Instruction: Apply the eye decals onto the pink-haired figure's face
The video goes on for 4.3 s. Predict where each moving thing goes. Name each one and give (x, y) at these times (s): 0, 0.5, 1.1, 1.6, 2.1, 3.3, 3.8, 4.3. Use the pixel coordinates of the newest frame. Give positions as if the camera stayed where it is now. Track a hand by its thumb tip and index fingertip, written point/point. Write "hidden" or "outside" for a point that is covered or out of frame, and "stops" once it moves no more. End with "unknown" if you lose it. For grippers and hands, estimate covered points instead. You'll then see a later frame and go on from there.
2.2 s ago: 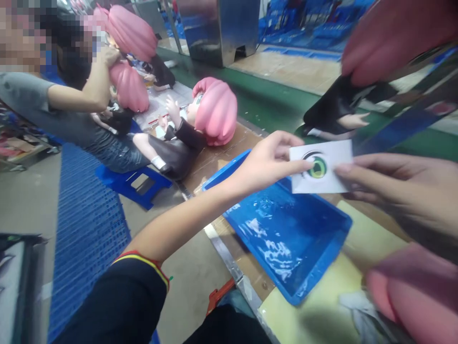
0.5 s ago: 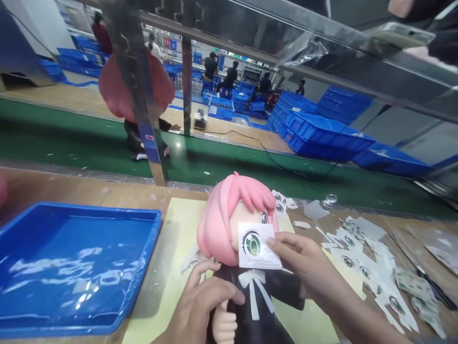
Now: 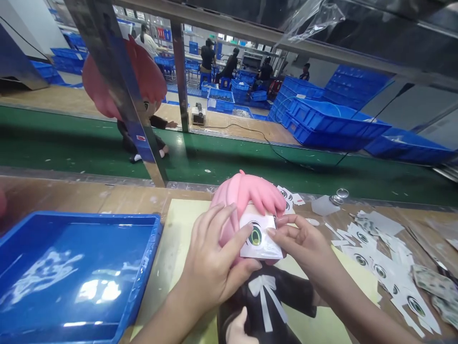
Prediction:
white eye decal sheet: (260, 236) (265, 236) (268, 235) (270, 234) (271, 235) (277, 251) (358, 246) (288, 222)
pink-haired figure in black dress: (256, 268) (260, 270) (264, 268) (265, 268) (266, 268) (268, 273) (298, 280) (287, 292)
left hand: (252, 261)/(252, 229) (259, 243)/(255, 214) (264, 243)/(259, 213) (265, 241)/(259, 208) (267, 240)/(258, 207) (266, 244)/(258, 205) (241, 301)/(268, 279) outside
right hand: (270, 227)/(278, 225) (273, 224)/(277, 227) (273, 220)/(276, 235) (272, 217)/(275, 231) (270, 218)/(271, 228) (289, 246)/(290, 257) (368, 260)/(374, 266) (292, 225)/(294, 223)

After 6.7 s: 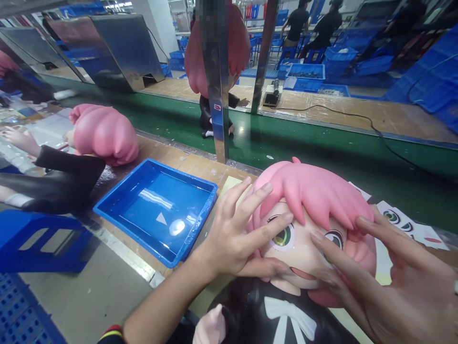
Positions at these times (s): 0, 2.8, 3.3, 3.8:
pink-haired figure in black dress: (297, 282) (291, 296) (298, 308) (298, 308)
left hand: (291, 279)/(288, 219) (243, 237)/(244, 215) (234, 233)/(243, 227) (281, 247)/(275, 252)

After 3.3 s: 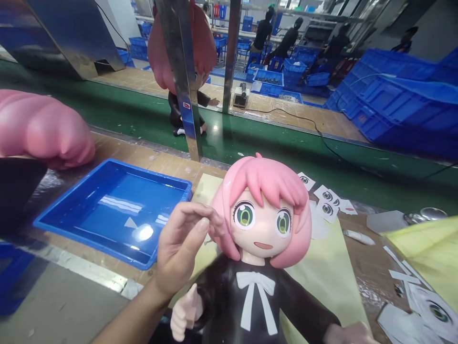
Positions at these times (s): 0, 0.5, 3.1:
left hand: (206, 221)/(214, 215) (244, 226)/(242, 232) (239, 213)/(222, 232)

